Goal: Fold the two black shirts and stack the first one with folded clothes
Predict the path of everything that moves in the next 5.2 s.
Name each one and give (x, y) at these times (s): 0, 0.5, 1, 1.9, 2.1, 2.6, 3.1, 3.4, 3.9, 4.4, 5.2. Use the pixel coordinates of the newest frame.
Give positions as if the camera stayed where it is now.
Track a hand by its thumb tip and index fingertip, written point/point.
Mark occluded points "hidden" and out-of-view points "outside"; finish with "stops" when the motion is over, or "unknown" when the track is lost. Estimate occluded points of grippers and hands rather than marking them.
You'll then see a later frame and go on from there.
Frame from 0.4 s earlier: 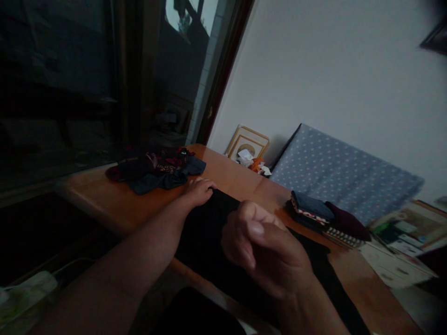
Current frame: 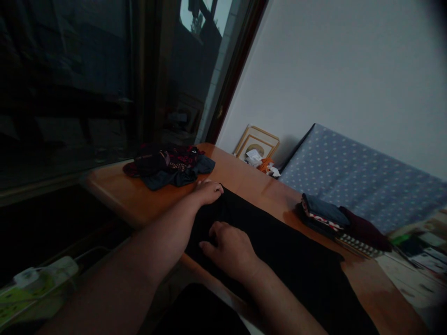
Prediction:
black shirt: (269, 253) (268, 249) (258, 242) (258, 242) (258, 242) (254, 239) (274, 242) (270, 240) (265, 240) (266, 237) (257, 236)
right hand: (204, 246)/(212, 241) (214, 234)/(211, 241) (241, 255)/(235, 255) (336, 308)/(316, 295) (385, 320)/(363, 308) outside (360, 263)/(360, 266) (339, 246)/(345, 252) (339, 247)/(342, 249) (344, 271)/(352, 282) (339, 278)/(334, 264)

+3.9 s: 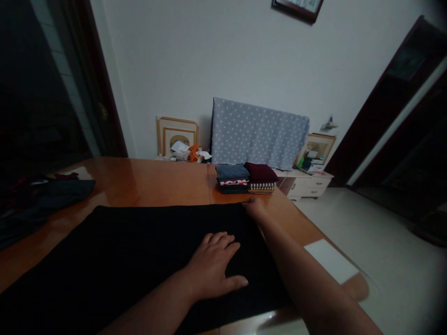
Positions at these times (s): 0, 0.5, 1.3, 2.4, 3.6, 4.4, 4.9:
black shirt: (154, 253) (149, 251) (176, 254) stops
left hand: (247, 285)/(243, 248) (236, 259)/(237, 251) (247, 288)/(244, 250) (238, 266)/(240, 252) (224, 228)/(222, 231) (94, 322)/(109, 282) outside
right hand: (243, 204)/(246, 204) (243, 226)/(251, 230) (241, 235)/(241, 223) (234, 212)/(240, 203) (232, 271)/(237, 246) (236, 271)/(235, 250) (244, 273)/(234, 259)

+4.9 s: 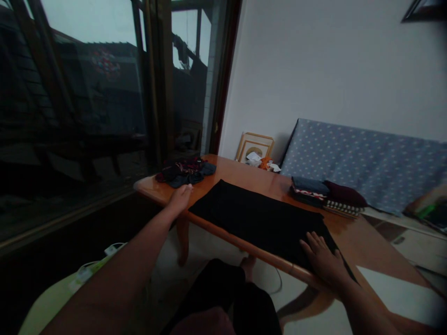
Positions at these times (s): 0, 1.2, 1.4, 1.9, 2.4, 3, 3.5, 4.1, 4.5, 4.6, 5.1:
left hand: (195, 185)/(197, 191) (233, 201)/(233, 199) (242, 204)/(240, 198) (255, 200)/(255, 199) (263, 201)/(264, 196) (264, 201)/(263, 194) (245, 192)/(240, 186) (250, 191)/(247, 184) (263, 201)/(262, 195) stops
right hand: (311, 254)/(301, 243) (304, 234)/(306, 230) (297, 224)/(303, 219) (283, 208)/(285, 206) (268, 200)/(268, 196) unknown

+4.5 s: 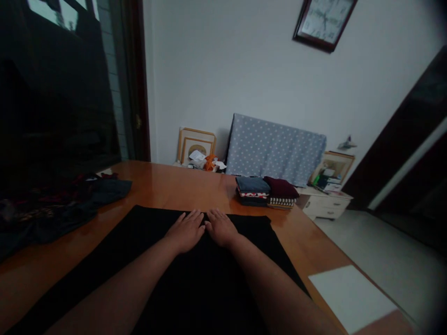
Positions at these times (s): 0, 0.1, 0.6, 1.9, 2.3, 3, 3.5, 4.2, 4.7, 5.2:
left hand: (204, 228)/(204, 216) (204, 228)/(204, 216) (204, 227)/(202, 215) (203, 227)/(202, 214) (202, 225)/(201, 214) (153, 265)/(154, 241) (101, 334)/(101, 291) (109, 334)/(107, 292) outside outside
right hand: (205, 223)/(207, 213) (205, 224)/(209, 213) (233, 222)/(241, 213) (254, 224)/(266, 219) (262, 242)/(274, 233) (298, 266)/(289, 254) (326, 326)/(308, 293) outside (294, 322)/(283, 297) (290, 309)/(280, 295)

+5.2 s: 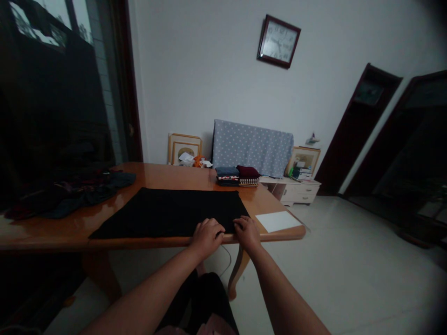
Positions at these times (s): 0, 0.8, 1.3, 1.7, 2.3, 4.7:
black shirt: (182, 211) (182, 211) (182, 211) (182, 211) (182, 211) (172, 210)
left hand: (222, 234)/(225, 234) (217, 241)/(225, 233) (170, 236)/(169, 223) (149, 238)/(146, 227) (131, 241)/(130, 230) (213, 208)/(216, 202)
right hand: (238, 225)/(235, 221) (227, 233)/(226, 224) (226, 241)/(227, 228) stops

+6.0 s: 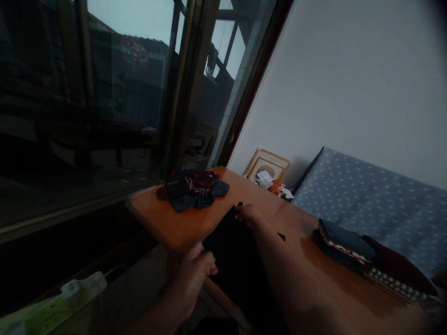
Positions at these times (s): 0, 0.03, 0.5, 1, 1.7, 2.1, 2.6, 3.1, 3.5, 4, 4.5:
black shirt: (241, 261) (240, 260) (245, 263) (252, 265) (278, 277) (279, 278) (284, 276) (286, 279) (285, 264) (297, 278) (291, 268)
left hand: (214, 258)/(210, 256) (214, 258)/(209, 256) (207, 246)/(203, 241) (205, 251)/(207, 247) (233, 241)/(236, 239) (270, 265)/(261, 249) (279, 286)/(270, 261) (259, 276)/(255, 265) (247, 243)/(255, 239) (266, 233)/(266, 235) outside/(334, 316)

